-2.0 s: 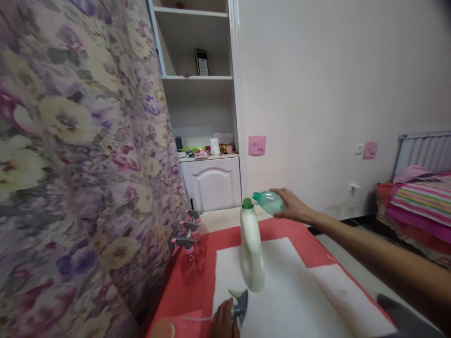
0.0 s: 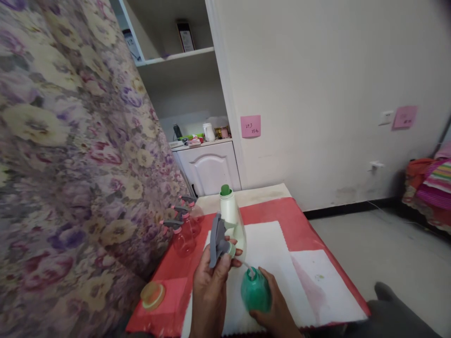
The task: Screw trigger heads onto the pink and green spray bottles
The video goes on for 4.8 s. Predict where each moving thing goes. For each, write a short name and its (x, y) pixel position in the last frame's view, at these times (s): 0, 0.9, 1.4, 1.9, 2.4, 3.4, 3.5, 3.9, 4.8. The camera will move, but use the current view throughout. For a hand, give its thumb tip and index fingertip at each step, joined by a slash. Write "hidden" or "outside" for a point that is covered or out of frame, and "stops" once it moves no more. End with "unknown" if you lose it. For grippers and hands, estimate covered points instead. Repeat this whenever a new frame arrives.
grey and green trigger head: (220, 242) (245, 262) (249, 261) (250, 263) (250, 263) (251, 259) stops
left hand: (228, 255)/(226, 241) (253, 272)/(250, 263) (252, 275)/(254, 266) (254, 278)/(254, 264) (256, 283)/(256, 267) (255, 262)/(252, 266) stops
right hand: (254, 311)/(260, 270) (259, 313)/(261, 271) (255, 312)/(261, 269) (254, 278)/(248, 261) (257, 280)/(251, 273) stops

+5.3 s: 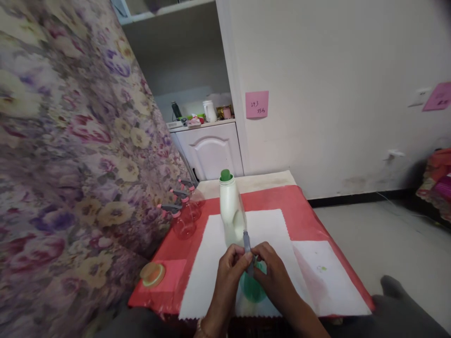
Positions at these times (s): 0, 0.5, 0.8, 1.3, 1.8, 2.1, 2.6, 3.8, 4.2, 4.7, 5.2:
left hand: (251, 253)/(247, 259) (252, 255)/(246, 261) (251, 255)/(246, 261) (252, 262)/(245, 266) (252, 260)/(245, 264) (251, 256)/(247, 260) stops

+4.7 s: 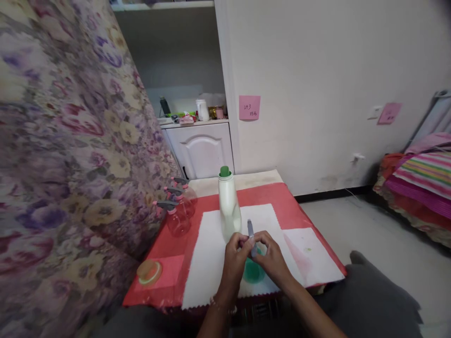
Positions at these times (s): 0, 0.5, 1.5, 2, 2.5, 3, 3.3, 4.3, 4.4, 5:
left hand: (252, 239)/(250, 246) (252, 239)/(249, 246) (252, 240)/(249, 246) (252, 240)/(249, 246) (250, 239)/(249, 247) (254, 256)/(250, 244) (251, 249)/(253, 246) (253, 248)/(251, 242) (253, 248)/(251, 242) (260, 278)/(246, 245)
right hand: (249, 251)/(252, 247) (248, 254)/(251, 244) (249, 252)/(250, 244) (248, 251)/(247, 245) (249, 271)/(252, 238) (249, 277)/(253, 245) stops

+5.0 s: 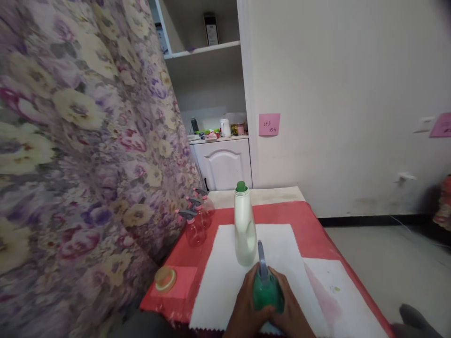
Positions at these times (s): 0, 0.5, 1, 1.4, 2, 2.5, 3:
green translucent spray bottle: (267, 292) (256, 292) (252, 290) (206, 269) (189, 257) stops
grey and green trigger head: (262, 262) (254, 260) (248, 259) (200, 244) (183, 234) (179, 234) (178, 234)
left hand: (273, 309)/(259, 266) (262, 311)/(249, 269) (257, 309)/(240, 274) (212, 277)/(196, 260) (197, 257)/(181, 249) (194, 257)/(176, 250) (194, 257)/(172, 252)
right hand: (265, 307)/(269, 270) (269, 309)/(269, 273) (268, 308)/(266, 285) (268, 308)/(265, 292) stops

